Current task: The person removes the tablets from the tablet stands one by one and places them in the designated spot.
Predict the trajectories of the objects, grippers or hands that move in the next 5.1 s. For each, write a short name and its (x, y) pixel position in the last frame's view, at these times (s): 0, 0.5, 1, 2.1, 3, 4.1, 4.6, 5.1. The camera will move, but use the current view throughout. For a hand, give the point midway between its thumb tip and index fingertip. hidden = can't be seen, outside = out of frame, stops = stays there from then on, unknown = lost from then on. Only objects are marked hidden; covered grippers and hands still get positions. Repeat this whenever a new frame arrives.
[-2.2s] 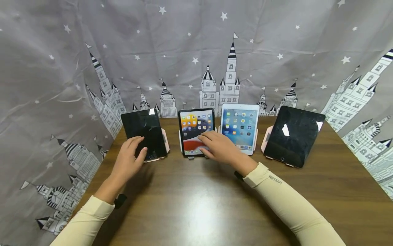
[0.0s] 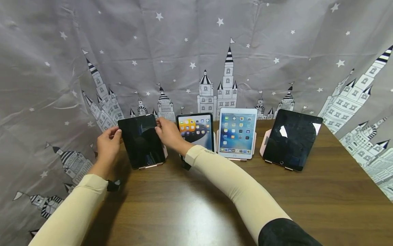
black tablet with dark screen: (142, 141) (141, 142) (141, 141) (141, 144) (142, 157) (142, 181) (142, 190) (141, 196)
left hand: (118, 128) (117, 130) (117, 131) (117, 129) (118, 139) (122, 159) (123, 168) (124, 174)
right hand: (155, 124) (154, 124) (155, 125) (157, 125) (160, 138) (161, 159) (162, 168) (162, 174)

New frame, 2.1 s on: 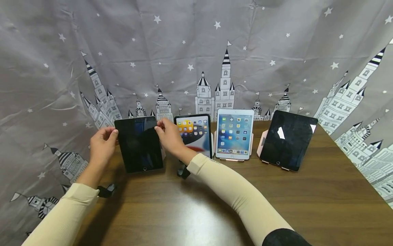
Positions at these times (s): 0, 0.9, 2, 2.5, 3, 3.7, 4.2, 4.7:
black tablet with dark screen: (139, 145) (140, 158) (140, 181) (140, 191) (139, 196) (139, 200) stops
left hand: (115, 130) (116, 140) (120, 160) (121, 169) (122, 175) (124, 179) (126, 182) (126, 183)
right hand: (156, 126) (158, 139) (159, 159) (160, 169) (160, 174) (161, 179) stops

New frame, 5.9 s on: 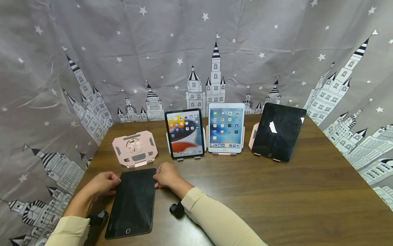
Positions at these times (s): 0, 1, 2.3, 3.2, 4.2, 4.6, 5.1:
black-framed tablet with lit screen: (185, 134) (185, 134) (185, 134) (184, 134) (184, 139) (184, 144) (182, 153)
left hand: (118, 183) (151, 144) (165, 122) (166, 123) (164, 126) (164, 130) (162, 138)
right hand: (154, 179) (187, 143) (202, 116) (201, 117) (201, 122) (201, 126) (199, 133)

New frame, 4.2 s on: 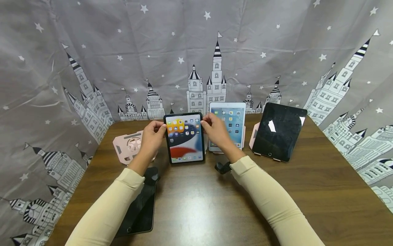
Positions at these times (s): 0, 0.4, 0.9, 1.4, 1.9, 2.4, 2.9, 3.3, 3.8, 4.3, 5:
black-framed tablet with lit screen: (185, 139) (185, 144) (183, 152) (181, 160) (180, 167) (177, 176) (177, 180) (176, 184) (176, 189) (176, 192) (176, 196)
left hand: (165, 125) (165, 129) (163, 137) (161, 143) (159, 150) (157, 158) (157, 162) (156, 165) (156, 170) (156, 173) (156, 176)
right hand: (202, 121) (202, 126) (200, 133) (199, 139) (197, 146) (195, 154) (195, 158) (194, 161) (194, 165) (194, 169) (194, 174)

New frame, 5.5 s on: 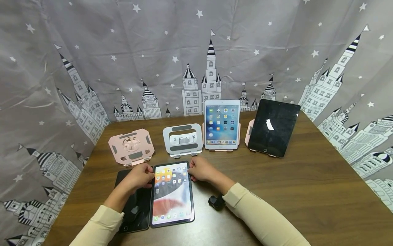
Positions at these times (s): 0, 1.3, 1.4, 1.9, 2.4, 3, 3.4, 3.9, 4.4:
left hand: (153, 176) (153, 176) (153, 176) (154, 177) (161, 166) (192, 125) (199, 109) (200, 108) (204, 108)
right hand: (190, 172) (190, 172) (190, 172) (190, 172) (197, 161) (228, 126) (243, 113) (243, 109) (241, 108)

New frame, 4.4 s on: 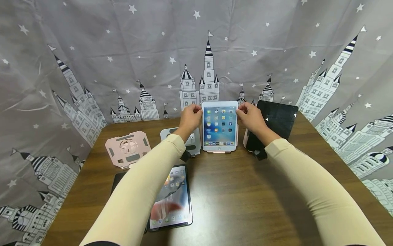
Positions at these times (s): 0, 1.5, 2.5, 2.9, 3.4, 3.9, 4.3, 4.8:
white tablet with lit screen: (219, 126) (222, 126) (218, 139) (217, 144) (216, 154) (212, 164) (211, 171) (211, 178)
left hand: (202, 109) (204, 109) (199, 119) (198, 124) (196, 133) (192, 143) (190, 150) (189, 158)
right hand: (239, 110) (242, 110) (239, 120) (238, 125) (235, 134) (230, 143) (228, 149) (226, 155)

